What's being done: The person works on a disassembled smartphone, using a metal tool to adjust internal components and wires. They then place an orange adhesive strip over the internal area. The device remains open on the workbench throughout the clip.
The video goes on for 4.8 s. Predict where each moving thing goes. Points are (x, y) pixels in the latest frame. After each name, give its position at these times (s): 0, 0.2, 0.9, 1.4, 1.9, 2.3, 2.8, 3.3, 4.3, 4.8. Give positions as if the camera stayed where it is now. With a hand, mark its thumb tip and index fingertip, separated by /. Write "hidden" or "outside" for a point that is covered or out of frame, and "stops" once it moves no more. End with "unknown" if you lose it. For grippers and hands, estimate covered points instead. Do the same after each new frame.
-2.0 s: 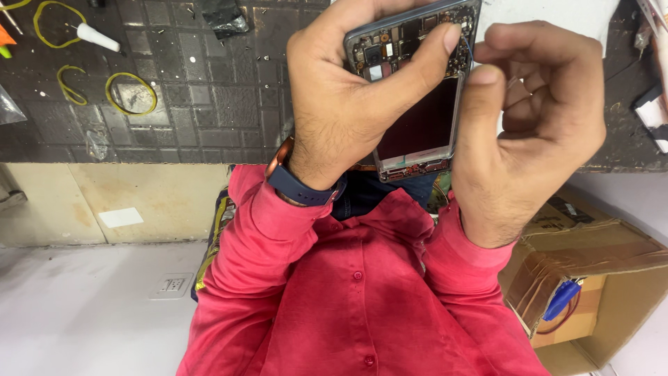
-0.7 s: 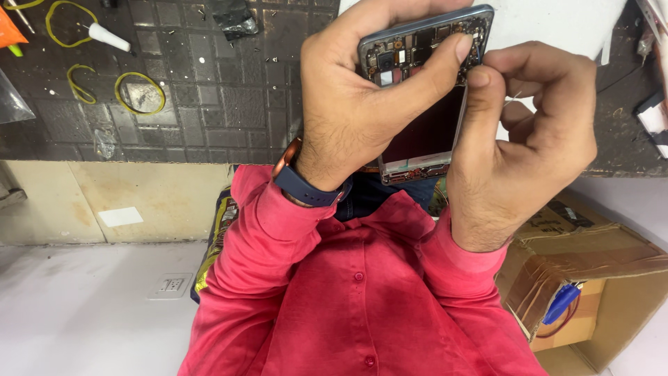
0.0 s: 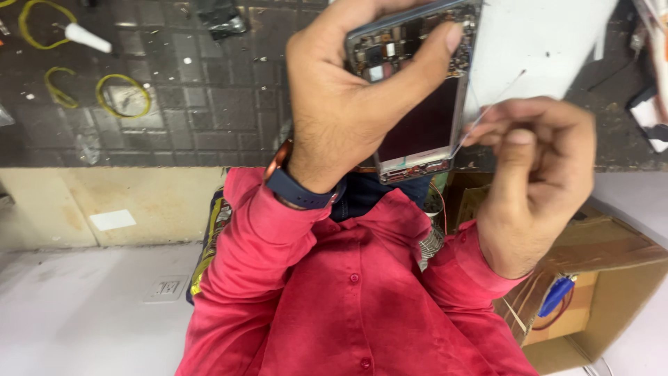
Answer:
thin blue antenna cable: (476, 99) (480, 103) (469, 103) (467, 97) (471, 103) (474, 108) (472, 65) (471, 97) (467, 106) (466, 100)
thin white antenna cable: (488, 109) (491, 109) (470, 113) (469, 107) (473, 107) (475, 109) (480, 75) (477, 105) (466, 117) (464, 112)
left hand: (451, 36)/(433, 16) (448, 33)/(430, 21) (442, 34)/(428, 25) (444, 34)/(428, 21) (448, 28)/(433, 25) (449, 30)/(430, 31) (448, 33)/(429, 19) (444, 30)/(427, 22) (445, 29)/(427, 34) (446, 31)/(426, 32)
right hand: (524, 122)/(520, 116) (497, 140)/(494, 138) (459, 138)/(477, 127) (473, 113)/(487, 112) (533, 126)/(531, 114) (469, 132)/(493, 133) (461, 78)/(500, 80) (559, 84)/(542, 79) (459, 143)/(481, 137) (458, 122)/(485, 124)

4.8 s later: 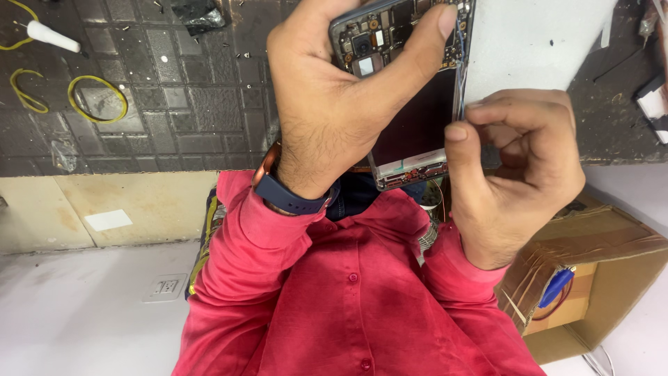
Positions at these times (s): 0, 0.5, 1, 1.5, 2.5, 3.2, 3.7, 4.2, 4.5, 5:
thin blue antenna cable: (463, 94) (468, 84) (538, 151) (481, 69) (483, 49) (507, 41) (488, 41) (475, 62) stops
thin white antenna cable: (461, 107) (471, 101) (482, 94) hidden hidden hidden hidden hidden hidden hidden
left hand: (440, 20)/(420, 22) (443, 20)/(424, 10) (445, 15)/(425, 8) (448, 23)/(427, 5) (453, 26)/(433, 7) (450, 33)/(430, 6) (450, 36)/(436, 7) (454, 53)/(445, 13) (455, 52)/(444, 12) (453, 55)/(441, 20)
right hand: (455, 117)/(484, 119) (464, 102)/(500, 101) (516, 141)/(524, 145) (479, 82)/(489, 86) (481, 53)/(496, 73) (488, 49)/(519, 55) (493, 39)/(497, 53) (478, 59)/(485, 74) (473, 66)/(483, 71) (474, 67)/(488, 72)

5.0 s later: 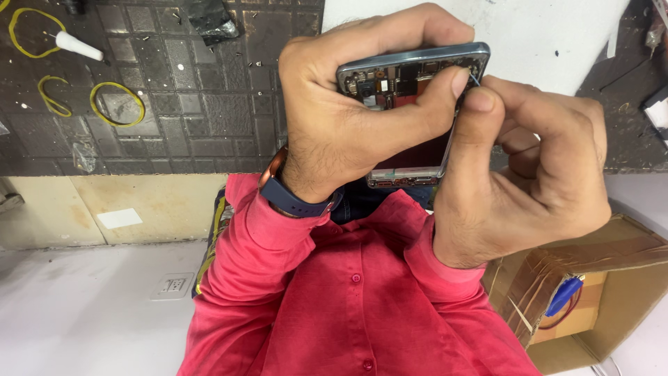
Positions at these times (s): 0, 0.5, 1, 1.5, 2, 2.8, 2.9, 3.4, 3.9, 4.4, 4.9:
thin blue antenna cable: (477, 81) (474, 87) (478, 88) (477, 88) (476, 91) (472, 117) (472, 112) (475, 114) (469, 128) (463, 119) (466, 117)
right hand: (479, 86)/(492, 92) (477, 80)/(495, 98) (481, 85)/(497, 100) (479, 95)/(493, 103) (482, 90)/(498, 102) (504, 117)/(513, 111) (531, 136)/(534, 124) (442, 177)/(469, 179) (450, 150)/(464, 158) (471, 161)/(491, 166) (438, 157)/(461, 167)

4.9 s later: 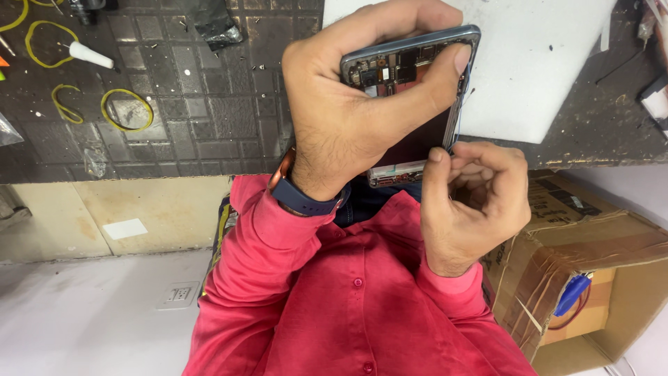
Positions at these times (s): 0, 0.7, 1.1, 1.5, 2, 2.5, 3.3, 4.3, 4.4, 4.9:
thin blue antenna cable: (461, 104) (466, 94) (468, 92) (473, 79) (474, 76) (474, 80) (474, 81) (471, 80) stops
left hand: (455, 55)/(441, 26) (452, 56)/(438, 27) (452, 56)/(437, 27) (453, 54)/(441, 25) (450, 57)/(442, 29) (452, 65)/(446, 31) (461, 73)/(447, 38) (454, 74)/(445, 42) stops
right hand: (437, 146)/(459, 155) (450, 128)/(463, 138) (458, 102)/(477, 119) (476, 81)/(490, 95) (483, 72)/(492, 78) (488, 76)/(486, 88) (476, 76)/(490, 86) (480, 73)/(488, 84) (479, 75)/(487, 84) (475, 78)/(488, 88)

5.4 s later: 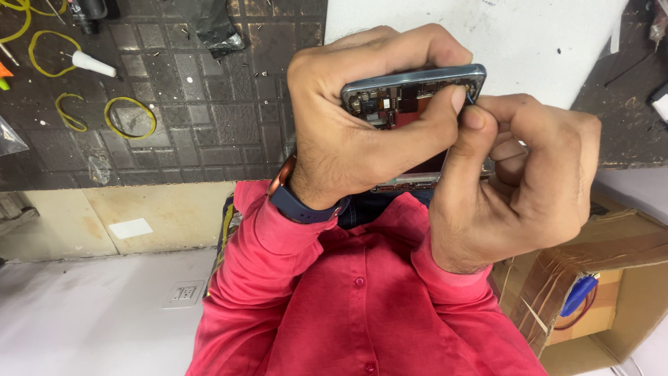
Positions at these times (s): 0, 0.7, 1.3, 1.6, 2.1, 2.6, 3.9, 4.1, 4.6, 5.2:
opened smartphone: (411, 128) (412, 127) (412, 126) (410, 127) (411, 130) (411, 129) (410, 127) (406, 128) (396, 130) (385, 124)
thin blue antenna cable: (471, 99) (472, 98) (472, 99) (470, 100) (471, 105) (472, 104) (472, 114) (464, 123) (464, 140) (459, 135)
thin white antenna cable: hidden hidden hidden hidden hidden hidden (458, 146) (453, 155) (461, 173) (461, 160)
left hand: (457, 94)/(448, 65) (459, 96)/(452, 62) (458, 97)/(449, 63) (456, 97)/(448, 66) (456, 102)/(450, 68) (456, 104)/(451, 67) (456, 95)/(449, 64) (462, 89)/(449, 59) (429, 46)/(415, 32) (395, 69)/outside
right hand: (478, 91)/(488, 110) (478, 90)/(493, 107) (474, 89)/(488, 111) (475, 89)/(487, 109) (475, 94)/(493, 108) (476, 93)/(494, 109) (486, 116)/(495, 127) (484, 130)/(495, 135) (457, 182)/(507, 168) (461, 166)/(502, 152)

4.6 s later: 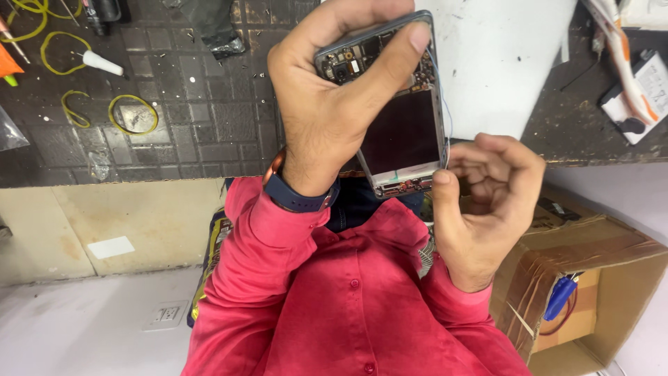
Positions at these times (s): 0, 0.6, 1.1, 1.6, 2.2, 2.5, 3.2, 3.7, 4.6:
opened smartphone: (391, 110) (383, 102) (393, 86) (398, 83) (391, 76) (390, 77) (391, 70) (397, 70) (397, 78)
thin blue antenna cable: (449, 115) (445, 107) (449, 88) (451, 79) (444, 78) (446, 81) (449, 74) (450, 59) (448, 65)
thin white antenna cable: (447, 157) (447, 144) (448, 110) (452, 103) (448, 95) (455, 98) (479, 124) (446, 90) (447, 94)
left hand: (417, 36)/(405, 26) (391, 52)/outside (410, 69)/(401, 35) (413, 69)/(404, 2) (412, 59)/outside (413, 58)/outside (415, 56)/outside (416, 56)/outside (425, 69)/(404, 9)
right hand: (444, 164)/(486, 149) (447, 149)/(481, 135) (460, 116)/(474, 107) (471, 77)/(477, 80) (479, 103)/(478, 98) (434, 147)/(449, 131) (452, 126)/(467, 131) (445, 101)/(456, 106) (454, 95)/(457, 98)

